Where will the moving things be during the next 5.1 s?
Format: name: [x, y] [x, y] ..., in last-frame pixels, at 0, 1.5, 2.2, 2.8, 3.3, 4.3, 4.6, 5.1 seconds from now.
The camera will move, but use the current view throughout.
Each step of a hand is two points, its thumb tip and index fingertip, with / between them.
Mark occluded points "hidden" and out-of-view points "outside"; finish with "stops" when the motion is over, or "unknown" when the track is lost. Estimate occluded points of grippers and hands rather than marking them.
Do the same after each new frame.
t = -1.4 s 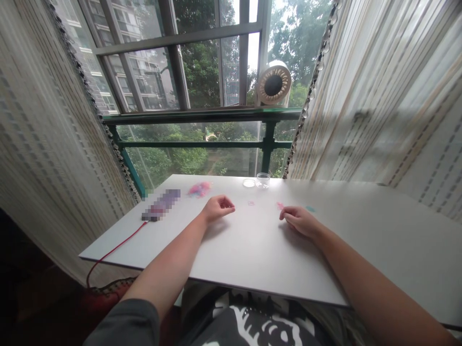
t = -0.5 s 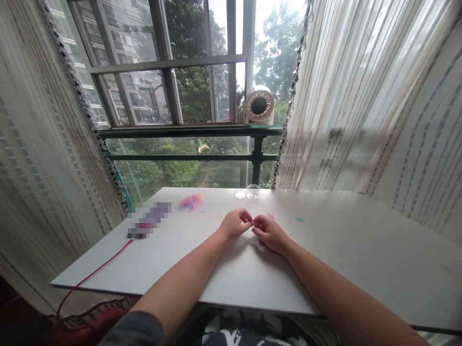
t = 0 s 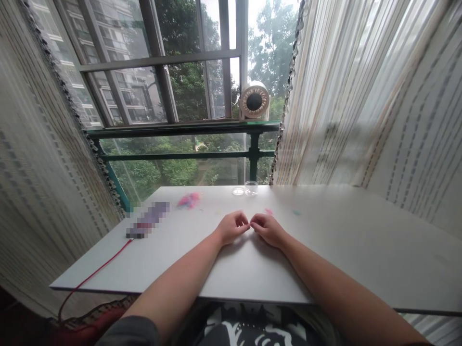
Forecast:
small pale rubber band: [250, 225] [251, 225] [249, 222] [238, 214] [237, 214] hidden hidden hidden
left hand: [250, 227]/[247, 226] [250, 227]/[249, 226] [247, 224]/[247, 225] [237, 214]/[238, 215] [237, 215]/[238, 215] [196, 212]/[197, 209] [202, 213]/[202, 212] [200, 211]/[201, 214]

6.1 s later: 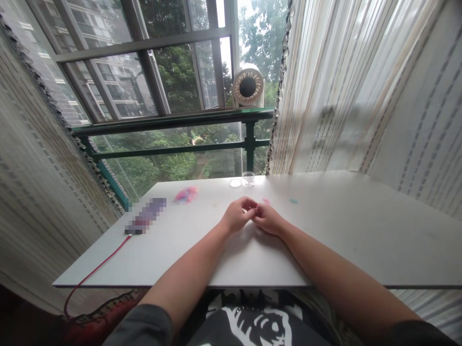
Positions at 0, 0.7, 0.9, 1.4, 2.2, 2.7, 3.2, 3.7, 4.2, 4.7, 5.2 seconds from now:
small yellow rubber band: [256, 210] [249, 213] [249, 212] [248, 211] [249, 211] [249, 212] [250, 212] [250, 212] [248, 211] [247, 210] [232, 201]
left hand: [256, 211]/[257, 207] [249, 212]/[248, 207] [249, 213]/[248, 207] [246, 210]/[246, 205] [249, 212]/[248, 207] [248, 212]/[248, 207] [249, 214]/[248, 210] [248, 215]/[248, 210] [246, 212]/[246, 208] [245, 210]/[244, 207] [232, 200]/[232, 199]

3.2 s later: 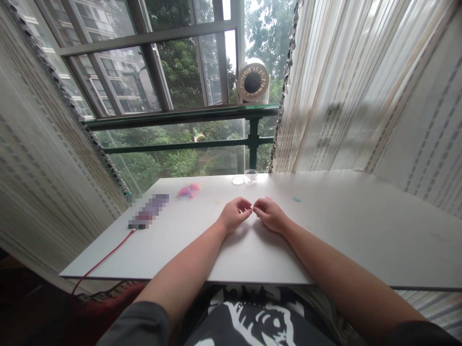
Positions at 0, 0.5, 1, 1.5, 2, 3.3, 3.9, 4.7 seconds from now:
small yellow rubber band: [253, 210] [253, 210] [250, 208] [250, 207] [235, 198] [237, 204] hidden hidden
left hand: [252, 211]/[251, 207] [251, 212]/[251, 207] [249, 210]/[249, 205] [248, 207]/[247, 204] [235, 197]/[235, 196] [236, 207]/[236, 205] [239, 211]/[242, 209] [250, 219]/[250, 220]

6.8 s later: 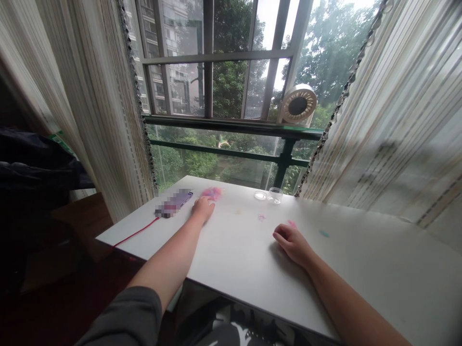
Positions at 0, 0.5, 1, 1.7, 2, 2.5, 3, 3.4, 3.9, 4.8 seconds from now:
small pink rubber band: hidden hidden hidden hidden hidden hidden [216, 204] [232, 206] [275, 218] [272, 231]
left hand: [213, 204]/[212, 199] [211, 208]/[211, 204] [213, 207]/[212, 202] [231, 209]/[236, 203] [219, 209]/[214, 201] [221, 210]/[215, 203] [217, 206]/[213, 200] [233, 209]/[231, 206] [274, 221]/[273, 215] [273, 233]/[272, 229]

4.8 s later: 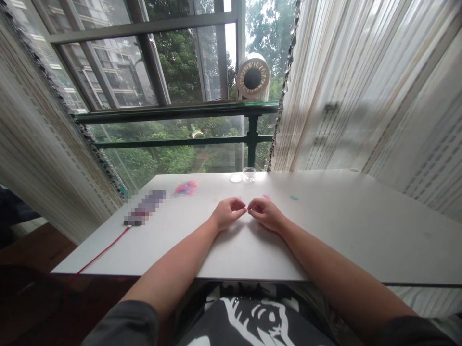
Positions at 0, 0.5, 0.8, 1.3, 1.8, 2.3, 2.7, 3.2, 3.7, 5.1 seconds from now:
small pink rubber band: [247, 210] [247, 210] [250, 209] [269, 201] [269, 197] [268, 197] [267, 198] hidden hidden hidden
left hand: [247, 211]/[246, 208] [247, 211]/[246, 207] [246, 211]/[246, 207] [244, 210]/[243, 206] [245, 211]/[244, 208] [245, 212]/[244, 208] [245, 213]/[245, 210] [225, 202]/[225, 200] [199, 200]/[192, 196] [245, 218]/[237, 216]
right hand: [251, 213]/[249, 212] [251, 212]/[251, 213] [252, 212]/[252, 213] [270, 202]/[270, 203] [272, 198]/[271, 198] [270, 196]/[270, 198] [275, 191]/[274, 198] [254, 207]/[262, 214] [254, 208]/[261, 215] [245, 217]/[244, 216]

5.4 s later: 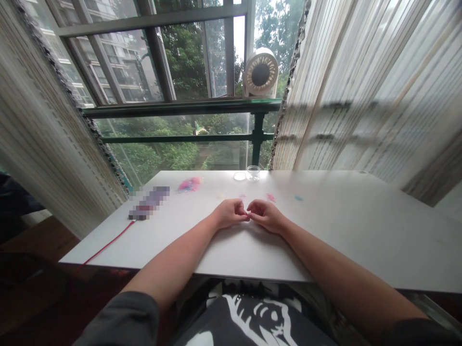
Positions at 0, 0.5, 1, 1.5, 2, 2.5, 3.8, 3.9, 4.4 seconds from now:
small pink rubber band: [248, 214] [249, 213] [249, 212] [249, 211] [263, 201] [255, 207] [259, 204] [260, 203] [253, 209]
left hand: [249, 219]/[241, 215] [248, 215]/[247, 211] [247, 213]/[246, 214] [247, 212]/[246, 214] [240, 204]/[238, 206] [243, 209]/[242, 211] [245, 208]/[245, 211] [244, 208]/[243, 211] [250, 213]/[248, 211]
right hand: [249, 216]/[249, 214] [252, 215]/[252, 215] [253, 214]/[253, 214] [254, 212]/[253, 213] [263, 202]/[263, 204] [257, 209]/[257, 211] [261, 204]/[261, 206] [262, 205]/[261, 206] [256, 210]/[256, 211]

